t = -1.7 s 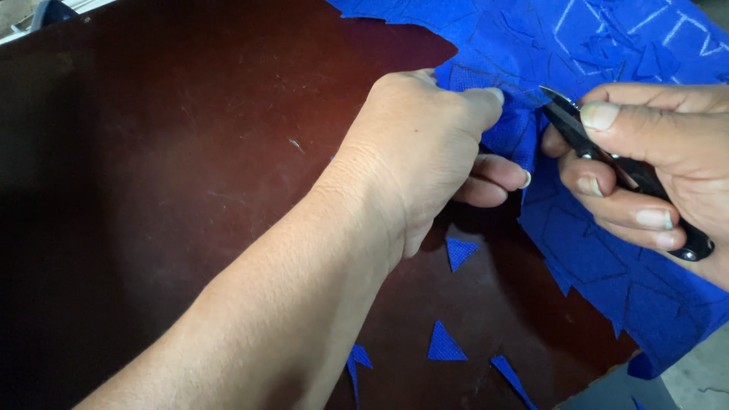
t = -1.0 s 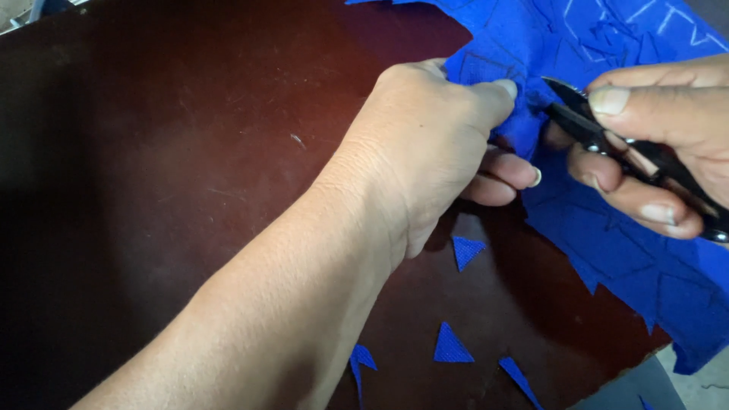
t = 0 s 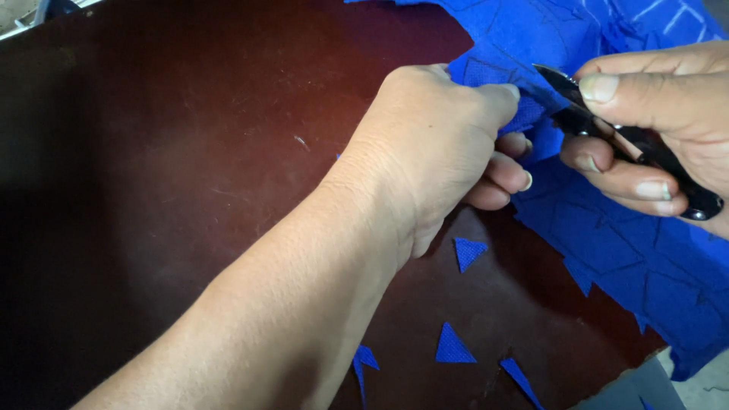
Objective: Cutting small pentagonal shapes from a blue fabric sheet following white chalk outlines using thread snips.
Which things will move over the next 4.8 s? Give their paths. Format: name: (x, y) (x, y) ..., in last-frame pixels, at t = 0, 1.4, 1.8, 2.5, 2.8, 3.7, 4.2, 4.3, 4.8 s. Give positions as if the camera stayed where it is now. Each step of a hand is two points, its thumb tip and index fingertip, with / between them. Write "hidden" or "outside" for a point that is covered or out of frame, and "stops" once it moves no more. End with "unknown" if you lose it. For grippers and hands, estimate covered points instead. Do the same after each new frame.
black thread snips: (624, 141) (627, 139) (621, 142) (606, 126) (597, 125) (676, 94) (647, 98) (644, 99) (684, 67)
blue fabric sheet with chalk outlines: (549, 97) (550, 96) (549, 100) (550, 113) (552, 130) (561, 107) (399, 124) (375, 130) (364, 194)
small blue fabric piece with pentagon outline: hidden hidden hidden hidden (527, 107) (552, 113) (538, 20) (537, 5) (558, 94)
left hand: (504, 98)/(514, 117) (509, 97)/(530, 114) (512, 88)/(520, 106) (514, 112)/(526, 128) (524, 116)/(534, 139) (538, 142)/(524, 155) (542, 74)/(535, 95) (545, 64)/(540, 72) (547, 72)/(536, 84)
right hand: (577, 82)/(580, 138) (570, 82)/(563, 134) (565, 89)/(565, 132) (554, 72)/(550, 117) (544, 67)/(552, 122) (675, 40)/(635, 56) (657, 27)/(612, 50) (649, 27)/(605, 63) (697, 4)/(632, 22)

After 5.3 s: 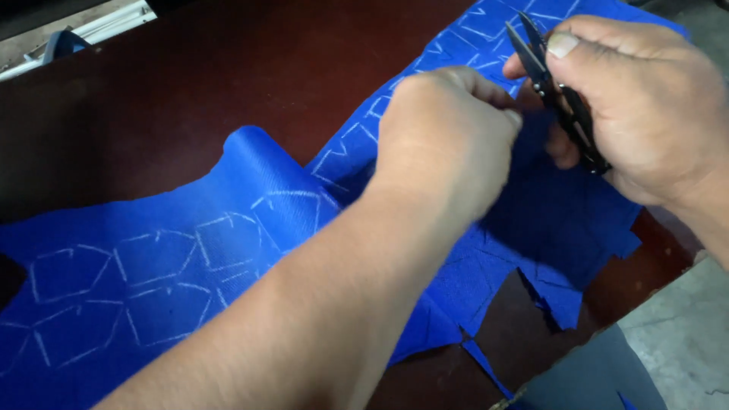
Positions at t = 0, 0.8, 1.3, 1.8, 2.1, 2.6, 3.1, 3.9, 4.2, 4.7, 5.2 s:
black thread snips: (558, 97) (596, 118) (577, 128) (575, 134) (579, 136) (575, 139) stops
small blue fabric piece with pentagon outline: (526, 120) (498, 52) (508, 67) (509, 63) (513, 64) (506, 62) (508, 65) (506, 68) (509, 69) (511, 68) (519, 76)
left hand: (504, 122)/(516, 115) (493, 48)/(465, 63) (505, 69)/(486, 69) (511, 61)/(496, 84) (505, 62)/(493, 83) (505, 57)/(488, 80) (507, 58)/(489, 87) (501, 60)/(487, 88) (506, 58)/(491, 90) (513, 60)/(493, 90) (525, 69)/(499, 96)
right hand: (553, 36)/(511, 70) (599, 69)/(568, 66) (584, 75)/(537, 95) (574, 84)/(543, 128) (578, 85)/(532, 103) (573, 85)/(527, 110) (569, 87)/(529, 116) (558, 87)/(529, 120) (558, 85)/(530, 119) (558, 86)/(530, 118) (561, 83)/(555, 129)

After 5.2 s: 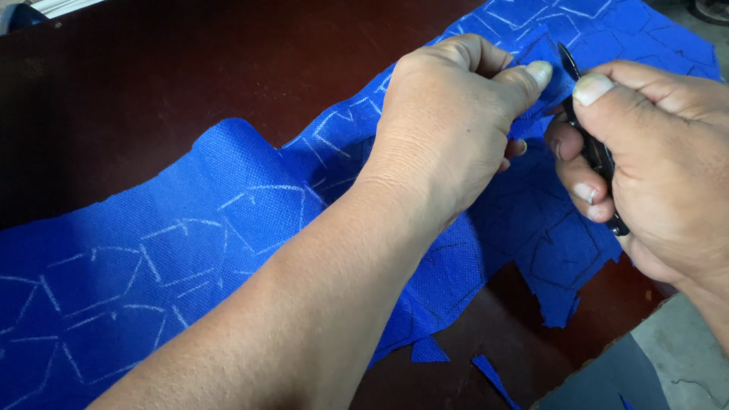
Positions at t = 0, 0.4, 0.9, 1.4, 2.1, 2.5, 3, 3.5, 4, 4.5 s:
black thread snips: (591, 142) (593, 143) (594, 142) (589, 144) (589, 144) (589, 144) (591, 144) (600, 134) (594, 147) (619, 123)
small blue fabric piece with pentagon outline: (542, 73) (546, 77) (546, 78) (542, 82) (544, 89) (544, 92) (549, 97) (551, 87) (551, 93) (560, 130)
left hand: (547, 66)/(520, 94) (552, 70)/(523, 95) (553, 73)/(525, 96) (547, 69)/(527, 98) (554, 75)/(531, 99) (557, 63)/(529, 96) (561, 76)/(533, 105) (553, 65)/(525, 98) (555, 69)/(528, 99) (557, 128)/(551, 131)
right hand: (580, 82)/(572, 132) (581, 86)/(574, 132) (582, 85)/(576, 132) (575, 93)/(565, 136) (577, 86)/(565, 134) (578, 84)/(563, 127) (579, 86)/(570, 124) (600, 80)/(603, 130) (577, 86)/(568, 125) (574, 96)/(580, 84)

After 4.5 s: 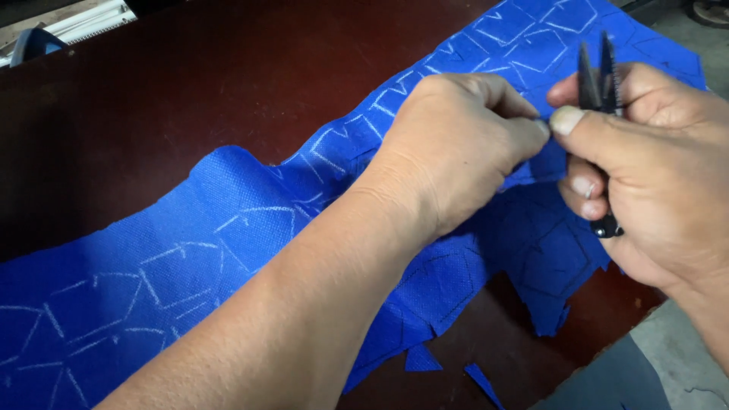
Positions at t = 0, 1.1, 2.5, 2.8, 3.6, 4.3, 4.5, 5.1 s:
black thread snips: (603, 134) (573, 156) stops
small blue fabric piece with pentagon outline: (544, 142) (481, 54) (487, 61) (486, 59) (489, 63) (489, 57) (489, 56) (497, 62)
left hand: (539, 142)/(534, 145) (488, 62)/(470, 87) (501, 72)/(487, 96) (500, 70)/(489, 97) (504, 71)/(490, 101) (499, 62)/(496, 94) (499, 62)/(498, 93) (506, 70)/(494, 102)
right hand: (559, 110)/(564, 98) (559, 101)/(515, 130) (556, 100)/(525, 131) (553, 101)/(527, 133) (549, 103)/(542, 138) (550, 104)/(529, 138) (548, 104)/(535, 141) (548, 104)/(535, 140)

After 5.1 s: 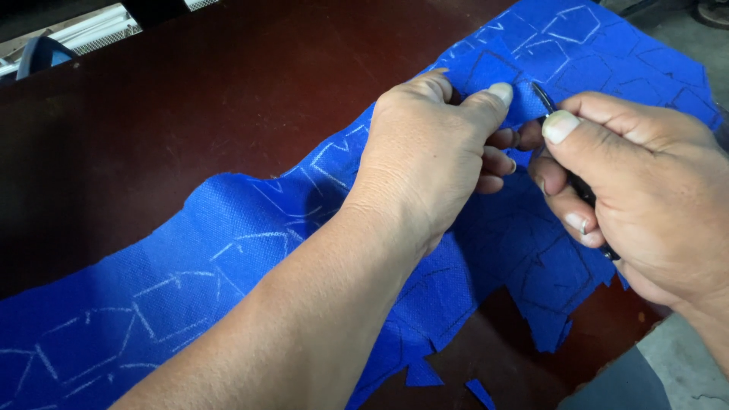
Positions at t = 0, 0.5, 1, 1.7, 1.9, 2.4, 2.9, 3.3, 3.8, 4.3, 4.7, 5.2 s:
black thread snips: (574, 173) (575, 174) (574, 173) (614, 143) (602, 150) (571, 176) (574, 177) (571, 179) stops
small blue fabric piece with pentagon outline: (496, 77) (498, 79) (498, 79) (555, 108) (526, 90) (490, 58) (483, 58) (497, 61) (511, 73) (509, 72) stops
left hand: (505, 85)/(493, 117) (507, 90)/(493, 120) (509, 86)/(495, 120) (538, 139)/(523, 145) (512, 110)/(508, 117) (486, 70)/(462, 98) (490, 78)/(465, 97) (498, 83)/(474, 102) (504, 99)/(484, 103) (506, 96)/(482, 101) (505, 100)/(486, 108) (503, 103)/(486, 110)
right hand: (547, 118)/(535, 153) (553, 118)/(542, 162) (546, 117)/(542, 159) (556, 126)/(572, 117) (577, 106)/(559, 125) (560, 121)/(508, 148) (562, 118)/(509, 154) (554, 116)/(509, 158) (545, 117)/(514, 158) (548, 118)/(517, 152) (545, 120)/(515, 152) (540, 119)/(517, 154)

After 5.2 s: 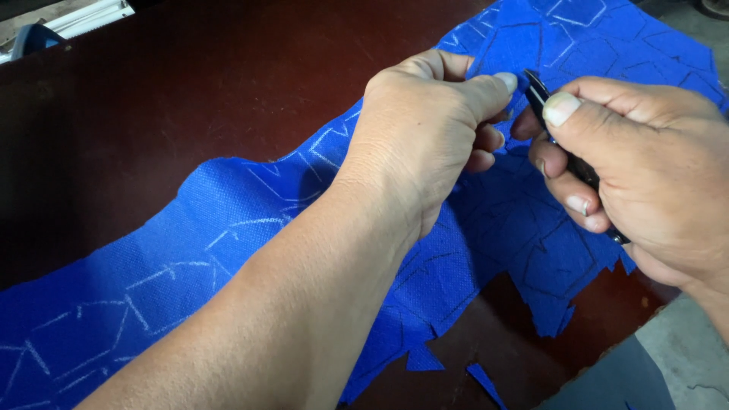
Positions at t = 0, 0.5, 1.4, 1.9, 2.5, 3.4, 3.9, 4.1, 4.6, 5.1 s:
black thread snips: (573, 157) (592, 141) (606, 136) (577, 152) (576, 153) (575, 150) (572, 152) (573, 152) (579, 152) (580, 152)
small blue fabric piece with pentagon outline: (511, 52) (534, 74) (495, 67) (501, 83) (504, 88) (514, 83) (517, 80) (519, 82) (529, 81) (532, 82)
left hand: (509, 82)/(491, 89) (531, 101)/(508, 93) (508, 54)/(486, 75) (499, 86)/(492, 78) (511, 82)/(493, 89) (523, 74)/(506, 101) (527, 72)/(503, 104) (531, 73)/(512, 105) (543, 74)/(526, 102) (552, 75)/(522, 107)
right hand: (546, 99)/(522, 137) (543, 114)/(550, 129) (617, 80)/(555, 94) (566, 97)/(542, 135) (562, 91)/(544, 139) (558, 91)/(549, 141) (553, 94)/(540, 133) (552, 95)/(541, 136) (557, 92)/(548, 135) (559, 93)/(551, 133)

